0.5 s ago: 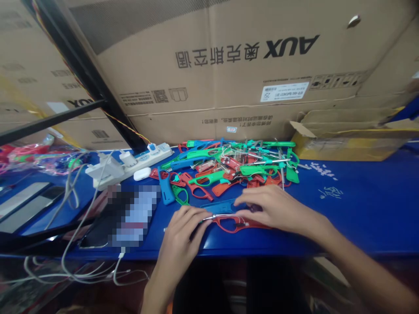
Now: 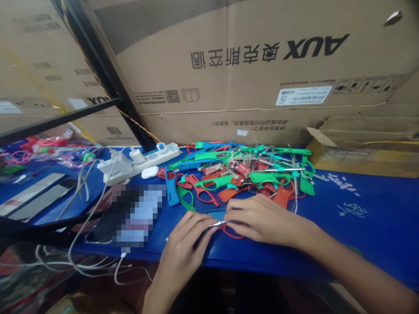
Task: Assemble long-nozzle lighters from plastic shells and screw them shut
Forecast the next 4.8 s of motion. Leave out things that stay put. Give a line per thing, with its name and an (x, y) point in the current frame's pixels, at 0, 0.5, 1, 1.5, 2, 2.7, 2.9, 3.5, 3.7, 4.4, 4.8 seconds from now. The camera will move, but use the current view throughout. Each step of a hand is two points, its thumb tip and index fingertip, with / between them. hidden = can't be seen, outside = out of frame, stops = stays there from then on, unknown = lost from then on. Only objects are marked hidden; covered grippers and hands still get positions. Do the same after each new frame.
red lighter shell with long metal nozzle: (232, 230) (230, 230) (229, 228) (232, 228) (236, 236) (242, 240) (241, 238) (242, 231) (243, 229) (242, 234) (242, 234)
small dark-handled screwdriver: hidden hidden hidden (235, 216) (240, 218) (241, 214) (243, 208) (275, 237) hidden hidden hidden
left hand: (213, 232)/(221, 225) (214, 232)/(221, 227) (214, 232)/(221, 226) (214, 232)/(222, 226) (214, 233)/(222, 230) (215, 236)/(223, 235) (215, 232)/(221, 229) (218, 230)/(223, 229) (218, 230)/(223, 231) (219, 235)/(226, 235) (220, 236)/(225, 236)
right hand: (230, 225)/(230, 225) (228, 222)/(229, 222) (227, 222)/(224, 224) (228, 220)/(228, 222) (226, 229)/(225, 225) (227, 233)/(224, 228) (226, 221)/(229, 218) (287, 247)/(252, 233) (276, 236)/(250, 230) (268, 245)/(253, 238) (261, 248)/(253, 239)

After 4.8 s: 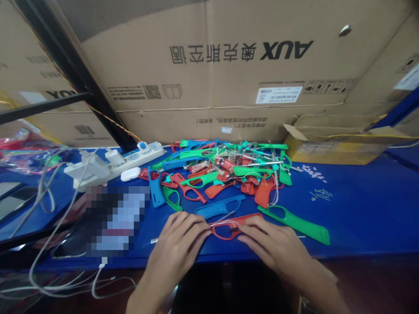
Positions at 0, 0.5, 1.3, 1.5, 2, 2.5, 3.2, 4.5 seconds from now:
small dark-handled screwdriver: hidden hidden hidden hidden hidden hidden (308, 240) (302, 232)
left hand: (208, 232)/(213, 232) (202, 231)/(220, 227) (201, 230)/(227, 221) (200, 230)/(227, 220) (201, 232)/(225, 224) (203, 230)/(222, 220) (199, 222)/(207, 205) (188, 224)/(187, 218)
right hand: (246, 238)/(239, 231) (238, 239)/(231, 223) (235, 239)/(230, 223) (236, 236)/(230, 222) (236, 236)/(233, 222) (241, 236)/(235, 217) (293, 224)/(285, 218) (292, 214)/(290, 204)

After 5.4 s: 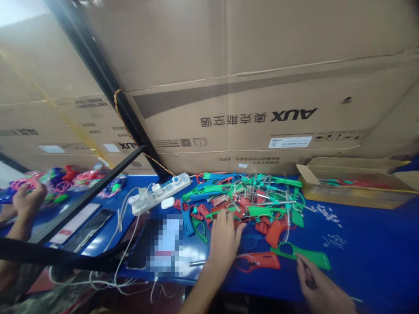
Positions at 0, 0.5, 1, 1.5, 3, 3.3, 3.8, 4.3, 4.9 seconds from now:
red lighter shell with long metal nozzle: (249, 261) (249, 261) (248, 261) (249, 260) (248, 257) (248, 257) (250, 257) (250, 255) (250, 252)
small green plastic trigger: hidden hidden (237, 263) (244, 263) (246, 257) stops
left hand: (242, 226)/(236, 217) (228, 217)/(234, 217) (235, 267)/(239, 267) (242, 266)/(246, 260) (241, 252)/(238, 254) (243, 252)/(238, 255) (242, 251)/(242, 255) (240, 254)/(242, 257) (243, 251)/(242, 252)
right hand: (302, 262)/(295, 246) (300, 263)/(294, 253) (265, 272)/(257, 263) (264, 272)/(256, 263) (264, 275)/(255, 261) (263, 275)/(255, 261) (264, 272)/(255, 262) (265, 269)/(256, 262) (263, 267)/(255, 258)

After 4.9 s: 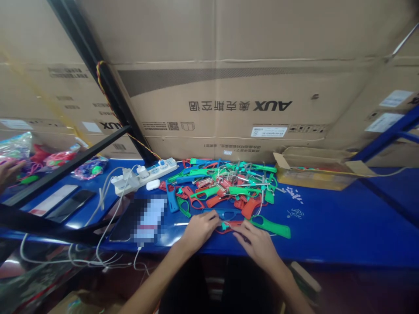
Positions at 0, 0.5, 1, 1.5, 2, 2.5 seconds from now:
left hand: (221, 222)/(220, 225) (218, 224)/(220, 226) (207, 229)/(209, 225) (207, 228)/(211, 226) (208, 230)/(213, 225) (204, 225)/(208, 225)
right hand: (236, 233)/(231, 229) (235, 237)/(230, 229) (235, 242)/(232, 227) (237, 237)/(236, 227) (241, 233)/(242, 230) (239, 234)/(241, 226)

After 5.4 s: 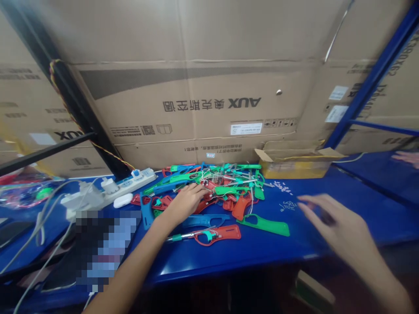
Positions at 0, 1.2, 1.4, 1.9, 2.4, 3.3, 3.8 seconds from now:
small dark-handled screwdriver: (325, 216) (253, 180) (243, 176) (237, 181) hidden hidden (228, 192)
left hand: (202, 196)/(210, 195) (205, 202)/(205, 198) (201, 204)/(199, 200) (198, 202)/(196, 201) (210, 202)/(209, 195) stops

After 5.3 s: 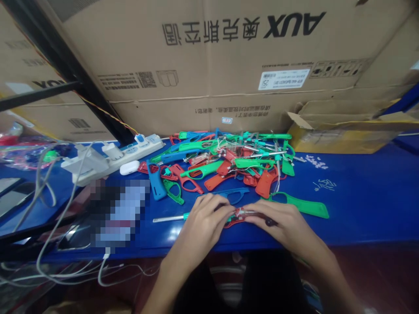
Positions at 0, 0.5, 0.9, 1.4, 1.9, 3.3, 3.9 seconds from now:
left hand: (231, 214)/(237, 212) (230, 213)/(237, 212) (231, 213)/(236, 213) (230, 212)/(237, 217) (232, 210)/(235, 215) (217, 228)/(220, 214) (217, 227)/(221, 215)

